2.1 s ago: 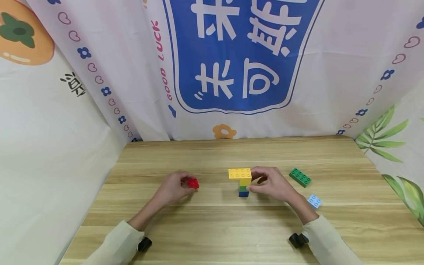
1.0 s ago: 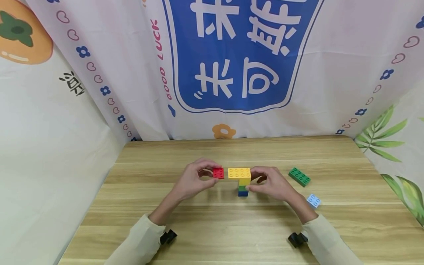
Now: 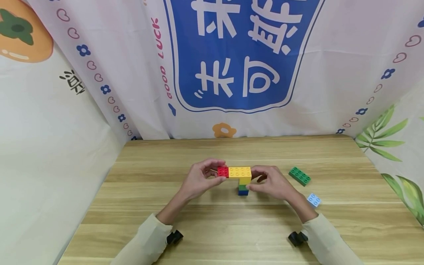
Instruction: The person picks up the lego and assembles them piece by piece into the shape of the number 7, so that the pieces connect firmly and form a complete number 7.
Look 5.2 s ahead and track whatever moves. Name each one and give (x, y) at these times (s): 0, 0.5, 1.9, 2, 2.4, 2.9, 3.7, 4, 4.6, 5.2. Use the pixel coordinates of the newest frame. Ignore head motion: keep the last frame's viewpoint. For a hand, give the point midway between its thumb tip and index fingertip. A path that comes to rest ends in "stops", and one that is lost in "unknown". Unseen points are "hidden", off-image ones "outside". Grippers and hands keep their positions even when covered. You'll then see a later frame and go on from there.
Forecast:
long green lego brick: (300, 176) (300, 176) (300, 176) (300, 176) (300, 176) (300, 176) (300, 176) (299, 176) (299, 176) (290, 170)
right hand: (239, 181) (239, 181) (239, 181) (239, 181) (248, 177) (269, 173) (291, 172) (292, 177) (294, 177) (286, 170)

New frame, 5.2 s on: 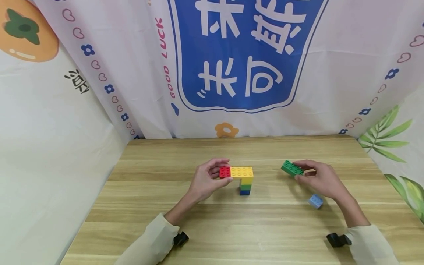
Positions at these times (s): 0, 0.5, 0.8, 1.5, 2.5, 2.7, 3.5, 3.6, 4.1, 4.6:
long green lego brick: (293, 169) (279, 166) (269, 163) (249, 162) (234, 166) stops
right hand: (288, 170) (275, 166) (266, 164) (246, 164) (231, 168) (230, 168) (230, 170) (230, 170) (232, 173) (229, 174)

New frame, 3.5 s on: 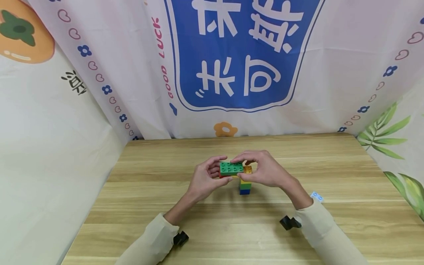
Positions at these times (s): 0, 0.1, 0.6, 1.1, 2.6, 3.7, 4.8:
right hand: (229, 169) (229, 170) (231, 173) (228, 174) (226, 172) (225, 172) (243, 170)

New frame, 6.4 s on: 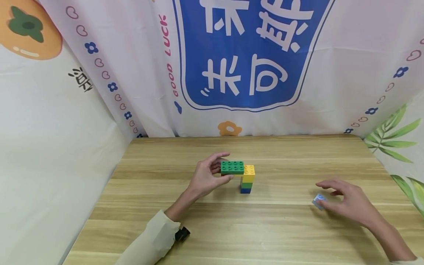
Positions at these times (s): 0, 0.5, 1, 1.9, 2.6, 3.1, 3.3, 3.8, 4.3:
small light blue lego brick: (320, 201) (321, 201) (317, 196) (289, 174) (270, 167) (256, 164) (253, 165) (250, 167) (250, 167)
right hand: (309, 193) (310, 199) (306, 196) (281, 174) (263, 168) (249, 165) (246, 166) (243, 168) (242, 169)

